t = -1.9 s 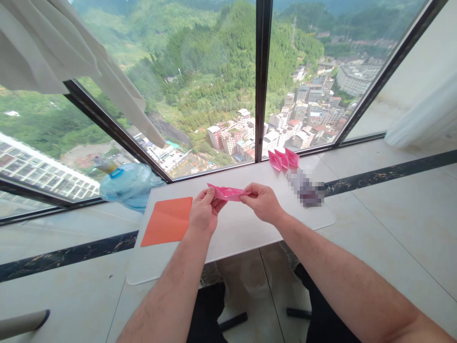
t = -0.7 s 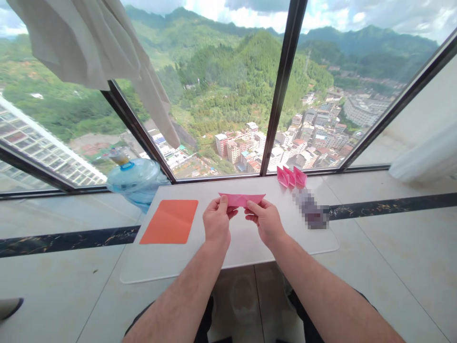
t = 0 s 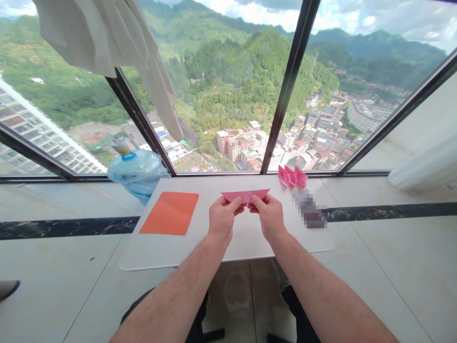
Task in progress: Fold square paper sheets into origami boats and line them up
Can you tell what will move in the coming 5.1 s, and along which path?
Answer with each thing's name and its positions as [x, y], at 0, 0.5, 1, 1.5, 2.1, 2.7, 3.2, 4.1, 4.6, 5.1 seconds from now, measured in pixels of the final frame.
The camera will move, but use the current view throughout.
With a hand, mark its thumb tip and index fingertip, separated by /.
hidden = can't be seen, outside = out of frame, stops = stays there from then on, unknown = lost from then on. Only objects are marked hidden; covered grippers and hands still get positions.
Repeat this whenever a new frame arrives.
right hand: [251, 195]/[252, 198] [252, 195]/[253, 198] [247, 200]/[247, 200] [252, 197]/[251, 201] [253, 197]/[254, 200] [249, 201]/[249, 203] [248, 199]/[249, 202] [245, 201]/[246, 205] stops

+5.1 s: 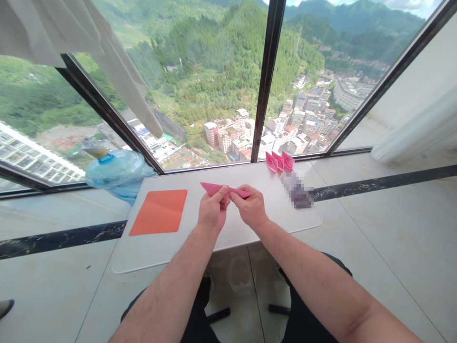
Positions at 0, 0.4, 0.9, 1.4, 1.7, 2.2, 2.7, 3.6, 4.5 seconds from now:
pink origami boat: [226, 191] [227, 189] [225, 191] [229, 192] [226, 191] [233, 184] [239, 181] [266, 163] [263, 164]
left hand: [230, 187]/[224, 194] [223, 182]/[219, 184] [227, 192]/[224, 181] [228, 195]/[227, 186] [224, 187]/[223, 185] [233, 183]/[231, 178] [233, 183]/[224, 176] [234, 187]/[231, 182] [233, 187]/[230, 182]
right hand: [231, 193]/[232, 199] [229, 197]/[228, 192] [233, 197]/[228, 194] [232, 201]/[231, 198] [231, 203]/[230, 197] [241, 200]/[240, 205] [249, 192]/[247, 198] [269, 169]/[269, 174] [264, 171]/[268, 173]

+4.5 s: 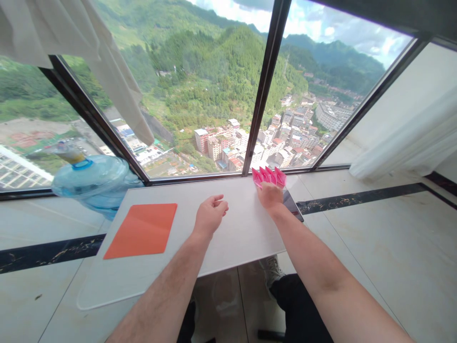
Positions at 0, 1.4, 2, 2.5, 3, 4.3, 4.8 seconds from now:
orange paper sheet: [143, 229] [143, 232] [142, 230] [144, 225] [148, 211] [219, 215] [220, 219]
left hand: [229, 203]/[225, 197] [172, 221]/[163, 221] [154, 218]/[157, 221] [159, 219]/[160, 214] [158, 206]/[158, 213] [204, 212]/[200, 213] [204, 213]/[198, 211]
right hand: [259, 186]/[262, 187] [190, 228]/[191, 232] [195, 229]/[196, 233] [197, 228]/[198, 233] [203, 225]/[204, 229] [235, 208]/[235, 210] [241, 211]/[238, 205]

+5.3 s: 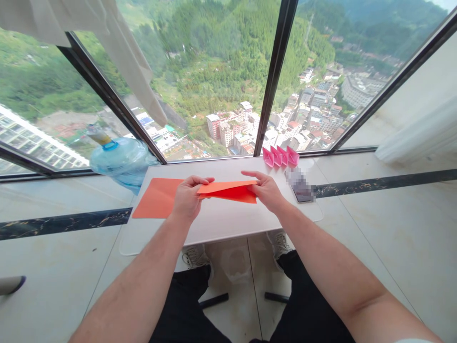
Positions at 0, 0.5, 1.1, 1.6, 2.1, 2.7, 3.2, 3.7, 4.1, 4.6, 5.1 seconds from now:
orange paper sheet: [228, 191] [230, 176] [233, 173] [235, 178] [235, 179] [234, 181] [234, 180] [234, 180] [234, 181] [244, 199] [237, 194]
left hand: [210, 186]/[206, 184] [214, 186]/[211, 181] [216, 186]/[216, 179] [222, 175]/[222, 175] [220, 178]/[218, 180] [218, 176]/[217, 183] [217, 176]/[217, 183] [217, 176]/[216, 185] [217, 176]/[216, 185] [235, 185]/[228, 193] [232, 177]/[229, 181]
right hand: [248, 188]/[241, 176] [254, 188]/[244, 174] [248, 177]/[249, 164] [250, 174]/[251, 176] [249, 175]/[249, 177] [248, 175]/[249, 178] [248, 175]/[249, 178] [248, 175]/[249, 177] [249, 175]/[249, 178] [238, 186]/[239, 190] [237, 177]/[241, 181]

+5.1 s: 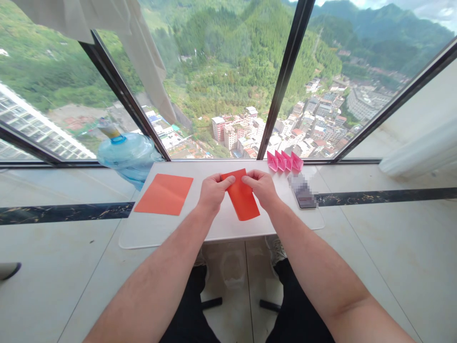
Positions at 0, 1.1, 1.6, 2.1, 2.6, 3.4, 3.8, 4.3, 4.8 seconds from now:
orange paper sheet: [241, 194] [241, 196] [241, 203] [238, 208] [241, 201] [239, 196] [240, 193] [233, 195] [243, 190]
left hand: [237, 177]/[233, 182] [233, 175]/[232, 181] [236, 180]/[234, 186] [242, 187]/[236, 194] [240, 192]/[235, 200] [231, 188]/[232, 192] [236, 190]/[234, 195] [223, 186]/[223, 191] [225, 186]/[223, 192]
right hand: [242, 178]/[245, 182] [245, 174]/[249, 180] [243, 180]/[244, 185] [241, 185]/[242, 188] [249, 178]/[250, 182] [250, 176]/[249, 181] [242, 189]/[241, 196] [255, 175]/[254, 174] [256, 176]/[257, 181]

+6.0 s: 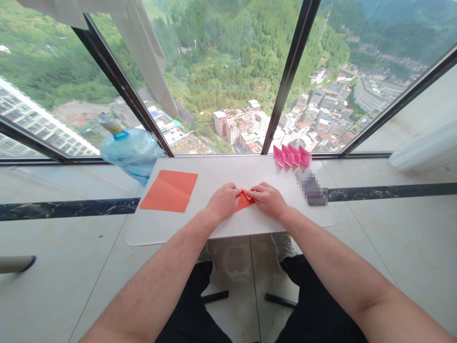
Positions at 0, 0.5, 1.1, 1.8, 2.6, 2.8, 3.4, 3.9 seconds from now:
left hand: [239, 197]/[243, 195] [243, 199]/[247, 198] [246, 200]/[246, 201] [243, 201]/[248, 198] [241, 202]/[244, 204] [238, 201]/[241, 200] [238, 199]/[237, 203] [239, 197]/[238, 202]
right hand: [254, 195]/[245, 194] [254, 197]/[247, 196] [258, 199]/[246, 195] [258, 200]/[246, 197] [272, 200]/[266, 205] [270, 195]/[265, 196] [256, 205]/[257, 205] [259, 200]/[255, 203]

